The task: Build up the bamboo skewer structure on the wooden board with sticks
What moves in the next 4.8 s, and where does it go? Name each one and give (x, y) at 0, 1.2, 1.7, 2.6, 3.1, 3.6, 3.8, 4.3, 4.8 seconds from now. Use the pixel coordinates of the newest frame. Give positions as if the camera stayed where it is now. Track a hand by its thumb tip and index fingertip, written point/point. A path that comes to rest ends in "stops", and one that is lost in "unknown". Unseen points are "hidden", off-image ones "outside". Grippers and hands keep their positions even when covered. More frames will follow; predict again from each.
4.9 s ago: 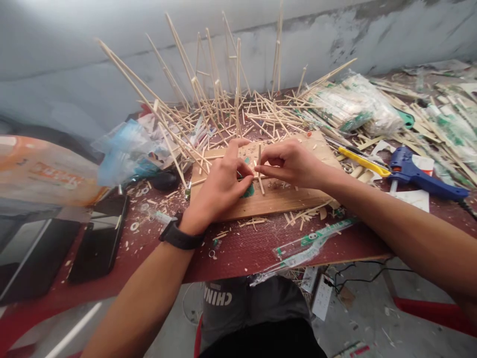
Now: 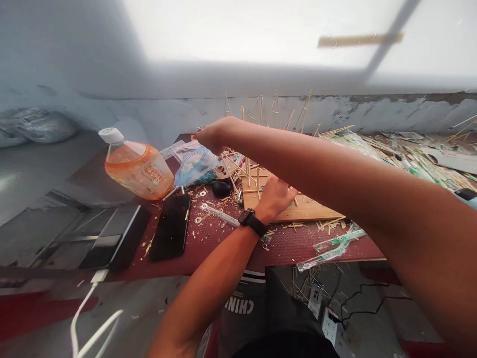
A-shaped bamboo stick frame with green and blue feet: (222, 171) (225, 173) (224, 166) (261, 80) (358, 128) (343, 130) (343, 129) (335, 132) (335, 132)
left hand: (298, 185)/(299, 183) (294, 187)/(297, 183) (294, 188)/(298, 174) (293, 189)/(295, 168) (294, 189)/(296, 172) (297, 187)/(294, 165) (302, 186)/(294, 159) (314, 174)/(310, 151) (356, 220)/(346, 210)
right hand: (223, 153)/(203, 145) (214, 159)/(203, 156) (206, 150)/(224, 153) (283, 49)/(310, 61) (383, 63)/(385, 54) (365, 74)/(363, 69) (367, 68)/(376, 64) (348, 80)/(353, 79) (348, 84)/(355, 78)

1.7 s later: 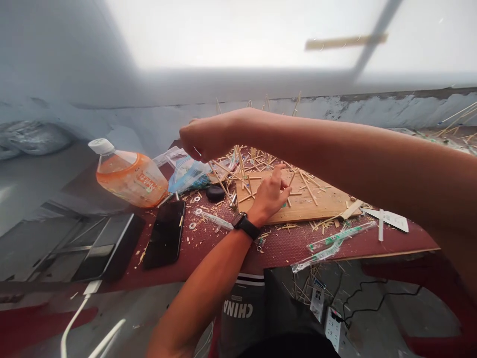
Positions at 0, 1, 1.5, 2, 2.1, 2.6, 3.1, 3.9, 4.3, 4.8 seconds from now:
A-shaped bamboo stick frame with green and blue feet: (214, 171) (245, 87) (338, 130) (326, 132) (327, 131) (321, 134) (320, 134) (308, 151) stops
left hand: (287, 189)/(290, 175) (286, 190)/(287, 170) (287, 190)/(288, 173) (289, 188)/(285, 167) (294, 187)/(284, 161) (302, 176)/(297, 154) (339, 221)/(333, 211) (343, 227)/(318, 235) (334, 213)/(314, 225) (336, 217)/(314, 227)
right hand: (195, 156)/(214, 159) (263, 57)/(290, 67) (354, 69)/(357, 60) (341, 79)/(340, 73) (344, 73)/(352, 68) (329, 84)/(334, 82) (329, 88)/(334, 82) (299, 122)/(301, 116) (295, 129)/(297, 123) (292, 130)/(293, 125)

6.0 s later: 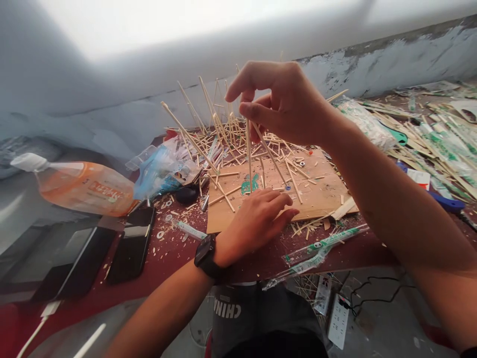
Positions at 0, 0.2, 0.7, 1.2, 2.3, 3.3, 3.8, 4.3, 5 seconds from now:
left hand: (299, 210)/(290, 211) (298, 208)/(288, 210) (297, 209)/(289, 208) (297, 210)/(288, 208) (293, 207)/(285, 202) stops
right hand: (239, 111)/(232, 106) (238, 111)/(231, 105) (240, 109)/(238, 107) (245, 117)/(244, 113) (255, 117)/(256, 124) (257, 113)/(256, 123) stops

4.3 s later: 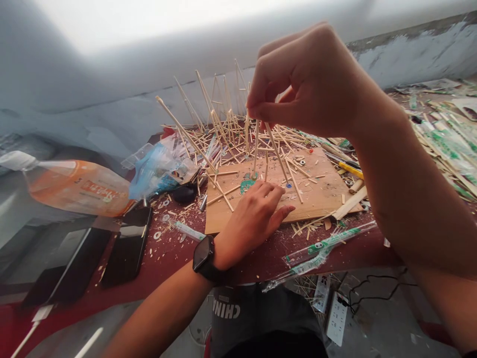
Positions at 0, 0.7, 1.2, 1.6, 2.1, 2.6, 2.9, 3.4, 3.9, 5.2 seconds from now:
A-shaped bamboo stick frame with green and blue feet: (266, 146) (266, 146) (266, 145) (266, 145) (263, 146) (262, 147) (261, 146) (260, 146) (260, 132) (260, 132)
left hand: (293, 206)/(285, 200) (294, 207)/(285, 201) (294, 207)/(285, 201) (293, 206)/(285, 201) (261, 177)/(257, 176) (259, 170)/(255, 169) (258, 169)/(253, 172) (259, 169)/(252, 173) (259, 170)/(251, 174) (254, 154)/(246, 153)
right hand: (254, 107)/(254, 116) (255, 106)/(257, 116) (252, 109)/(255, 118) (253, 107)/(254, 116) (250, 107)/(250, 115) (251, 110)/(250, 119) (253, 110)/(251, 117) (247, 120)/(248, 108) (247, 111)/(249, 90) (276, 76)/(280, 70)

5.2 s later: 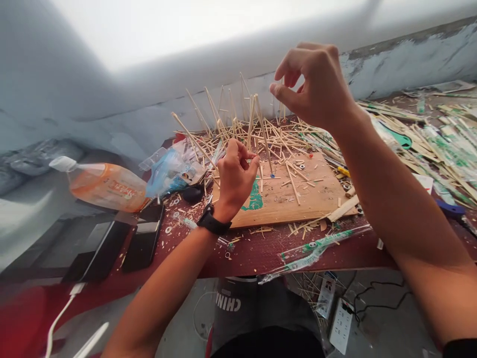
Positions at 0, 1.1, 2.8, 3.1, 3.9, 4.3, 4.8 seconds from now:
left hand: (254, 159)/(246, 159) (258, 159)/(252, 158) (331, 272)/(327, 280) (336, 283)/(328, 291) (329, 263)/(324, 276) (325, 254)/(323, 271) (256, 166)/(263, 167)

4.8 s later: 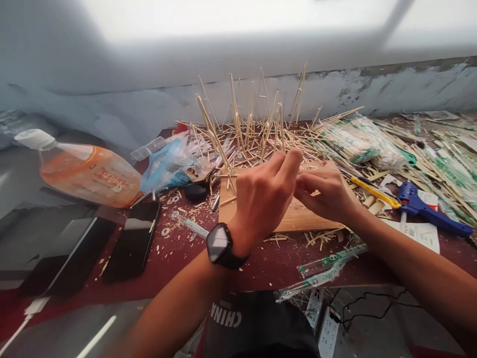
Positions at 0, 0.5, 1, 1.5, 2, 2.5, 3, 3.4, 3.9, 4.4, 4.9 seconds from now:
A-shaped bamboo stick frame with green and blue feet: (281, 134) (281, 134) (281, 134) (281, 134) (281, 134) (281, 134) (264, 156) (269, 158) stops
left hand: (291, 167)/(296, 168) (284, 169)/(291, 170) (285, 169)/(284, 175) (275, 157)/(276, 169) (271, 147)/(275, 157) (263, 139)/(279, 146) (269, 142)/(277, 149) (275, 149)/(281, 155) stops
right hand: (292, 185)/(299, 199) (288, 190)/(290, 198) (292, 190)/(291, 195) (284, 205)/(290, 211) (279, 210)/(291, 220) (278, 209)/(288, 216) (285, 194)/(295, 204) (291, 181)/(300, 192) (295, 173)/(302, 185) (299, 168)/(309, 180) (298, 169)/(302, 169)

